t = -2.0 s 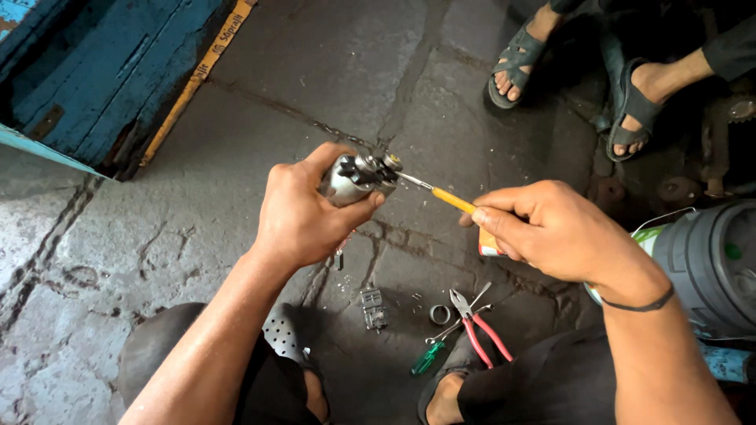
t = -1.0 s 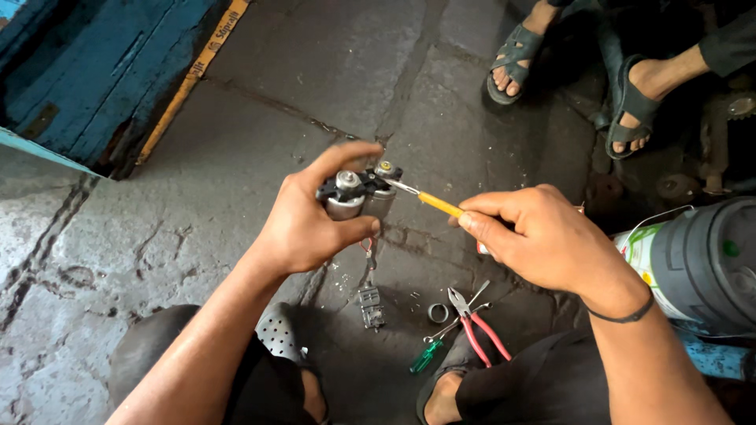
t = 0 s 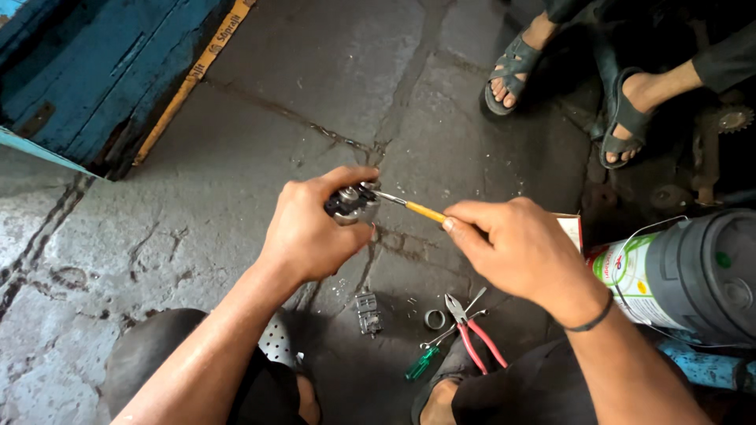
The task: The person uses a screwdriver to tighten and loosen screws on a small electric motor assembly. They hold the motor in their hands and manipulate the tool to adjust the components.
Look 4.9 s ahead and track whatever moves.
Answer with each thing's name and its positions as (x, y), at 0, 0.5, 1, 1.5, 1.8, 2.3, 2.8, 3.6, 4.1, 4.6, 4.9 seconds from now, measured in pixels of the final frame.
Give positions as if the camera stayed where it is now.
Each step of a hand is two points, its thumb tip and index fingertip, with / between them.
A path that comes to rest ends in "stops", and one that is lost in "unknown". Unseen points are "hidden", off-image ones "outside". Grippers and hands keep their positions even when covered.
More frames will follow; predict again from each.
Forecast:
twin electric motor assembly with black bracket: (352, 202) (368, 224) (353, 183) (356, 192) (353, 192) (346, 187) (351, 189) (370, 201) (349, 180) (338, 169) (336, 170)
yellow-shaft screwdriver with green handle: (439, 218) (455, 232) (460, 203) (450, 207) (441, 213) (431, 213) (448, 206) (457, 213) (457, 212) (426, 213) (442, 209)
left hand: (363, 231)/(370, 176) (369, 250)/(389, 201) (361, 211)/(373, 157) (363, 214)/(378, 157) (361, 210)/(375, 154) (356, 208)/(369, 153) (354, 211)/(374, 160) (378, 223)/(389, 177) (353, 203)/(364, 141) (352, 197)/(352, 139) (353, 194)/(349, 137)
right hand: (446, 223)/(445, 222) (460, 236)/(462, 239) (466, 210)/(468, 210) (457, 213)/(454, 207) (446, 217)/(446, 220) (436, 220)/(429, 230) (451, 217)/(445, 197) (465, 221)/(464, 213) (461, 226)/(455, 200) (427, 221)/(430, 219) (445, 218)/(446, 213)

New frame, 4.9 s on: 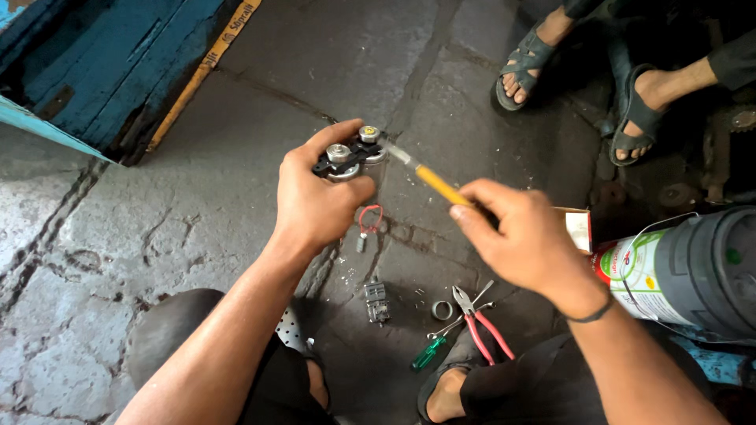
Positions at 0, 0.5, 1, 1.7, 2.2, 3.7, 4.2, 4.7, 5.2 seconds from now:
twin electric motor assembly with black bracket: (350, 156) (385, 191) (401, 203) (372, 180) (395, 194) (379, 192) (365, 173) (387, 166) (387, 181)
yellow-shaft screwdriver with green handle: (455, 197) (593, 117) (670, 119) (593, 98) (446, 188) (536, 145) (503, 158) (465, 163) (461, 186)
left hand: (366, 180)/(363, 122) (383, 210)/(396, 153) (393, 228)/(416, 164) (379, 204)/(393, 153) (386, 212)/(411, 154) (375, 188)/(377, 149) (340, 164)/(364, 137) (348, 154)/(392, 116) (355, 147)/(390, 114)
right hand: (458, 206)/(459, 201) (576, 120)/(569, 123) (632, 113)/(623, 115) (581, 107)/(554, 120) (408, 218)/(420, 182) (502, 153)/(507, 150) (490, 181)/(479, 149) (419, 213)/(434, 144) (424, 211)/(411, 188)

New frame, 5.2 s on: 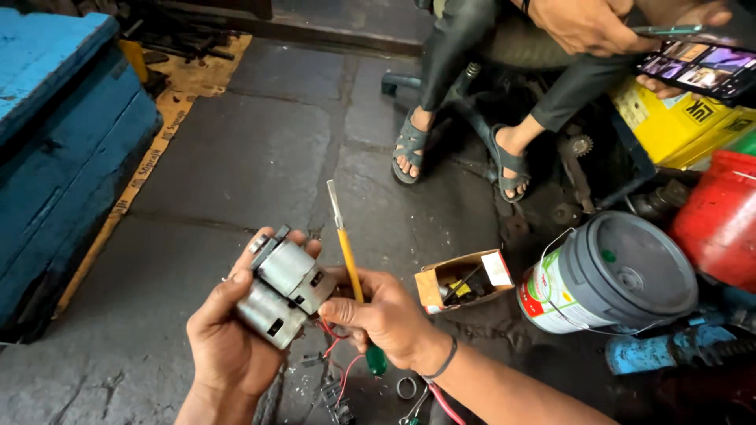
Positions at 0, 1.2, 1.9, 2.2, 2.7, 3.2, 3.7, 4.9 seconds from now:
twin electric motor assembly with black bracket: (283, 290) (349, 331) (370, 371) (370, 370) (362, 369) (364, 372) (367, 371) (360, 367)
yellow-shaft screwdriver with green handle: (353, 274) (474, 373) (486, 397) (473, 396) (450, 415) (467, 390) (471, 380) (468, 376)
left hand: (241, 273)/(274, 231) (367, 349)/(361, 308) (389, 384)/(375, 340) (385, 383)/(373, 339) (375, 379)/(367, 339) (378, 382)/(370, 341) (379, 382)/(370, 340) (380, 383)/(366, 334)
right hand: (323, 307)/(313, 286) outside/(479, 365) outside/(488, 380) outside/(476, 379) outside/(460, 410) (492, 424)/(470, 376) (497, 414)/(476, 372) (504, 405)/(479, 367)

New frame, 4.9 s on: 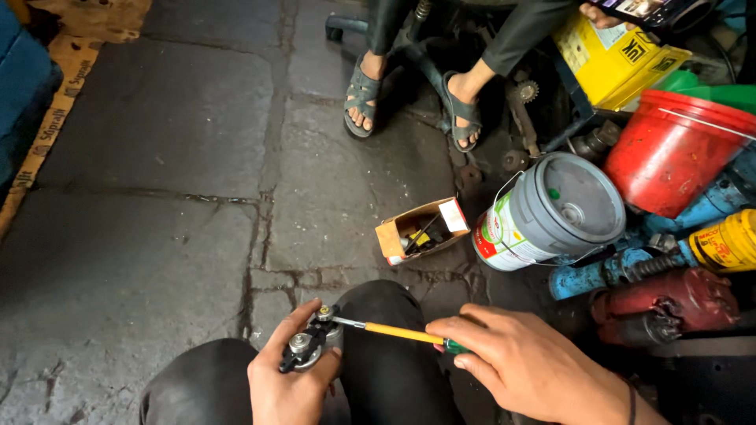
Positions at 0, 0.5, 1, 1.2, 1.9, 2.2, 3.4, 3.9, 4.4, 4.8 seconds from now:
twin electric motor assembly with black bracket: (313, 339) (310, 334) (316, 336) (316, 336) (317, 343) (318, 340) (314, 315) (315, 317) (313, 323) (316, 329)
yellow-shaft screwdriver with green handle: (421, 336) (414, 345) (421, 339) (421, 336) (432, 342) (414, 341) (435, 324) (429, 324) (427, 332) (421, 328)
left hand: (334, 352)/(318, 305) (328, 349)/(317, 298) (331, 358)/(328, 304) (330, 361)/(327, 304) (327, 369)/(333, 311) (330, 361)/(332, 308) (323, 341)/(328, 283) (324, 343)/(329, 285) (327, 342)/(332, 284) (331, 352)/(334, 294)
right hand: (456, 359)/(431, 326) (443, 370)/(422, 331) (453, 364)/(432, 332) (460, 364)/(435, 332) (483, 364)/(443, 334) (454, 360)/(423, 329) (474, 336)/(439, 311) (458, 329)/(433, 319) (444, 328)/(457, 365) (435, 329)/(468, 367)

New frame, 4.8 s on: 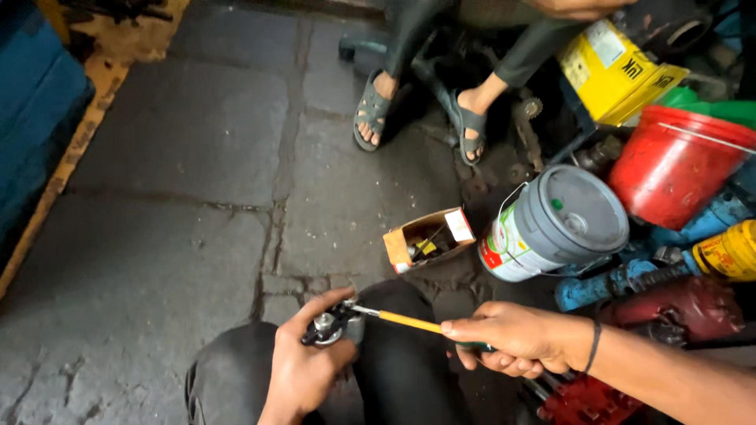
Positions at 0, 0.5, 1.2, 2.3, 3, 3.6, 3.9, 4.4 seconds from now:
twin electric motor assembly with black bracket: (333, 325) (330, 325) (329, 324) (327, 304) stops
yellow-shaft screwdriver with green handle: (432, 327) (426, 325) (425, 331) (416, 309) (401, 324) (419, 308) (426, 318) (407, 337)
left hand: (347, 346)/(350, 292) (346, 341)/(342, 294) (343, 340)/(341, 296) (336, 322)/(340, 272) (335, 322)/(339, 273) (335, 326)/(332, 261) (340, 326)/(339, 270) (335, 322)/(335, 270)
right hand: (446, 328)/(478, 366) (438, 328)/(471, 355) (433, 332)/(459, 364) (430, 316)/(461, 342) (409, 335)/(431, 350) (430, 331)/(437, 327) (443, 337)/(451, 325) (423, 357)/(424, 345)

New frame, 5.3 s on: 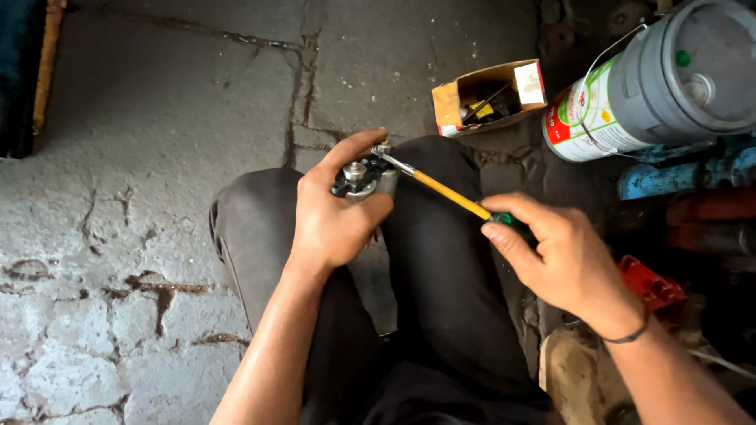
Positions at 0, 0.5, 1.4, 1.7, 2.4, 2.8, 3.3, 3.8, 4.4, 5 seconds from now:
twin electric motor assembly with black bracket: (366, 177) (357, 177) (354, 178) (364, 177) (283, 153) (213, 186) (195, 196) (264, 195) (314, 141) (308, 156)
yellow-shaft screwdriver with green handle: (470, 205) (463, 214) (461, 195) (423, 113) (402, 60) (386, 192) (377, 191) (343, 211) (343, 211) hidden
left hand: (379, 200)/(381, 136) (372, 195)/(370, 135) (367, 200)/(366, 136) (375, 204)/(372, 135) (284, 154)/(262, 82) (212, 180)/(185, 124) (204, 195)/(173, 141) (271, 199)/(259, 132) (324, 155)/(314, 83) (301, 155)/(299, 88)
right hand: (486, 228)/(487, 205) (478, 236)/(477, 209) (479, 219)/(484, 200) (408, 169)/(430, 138) (375, 75)/(387, 70) (381, 207)/(387, 204) (380, 208)/(382, 197) (314, 149)/(290, 116) (342, 154)/(342, 85) (348, 173)/(336, 112)

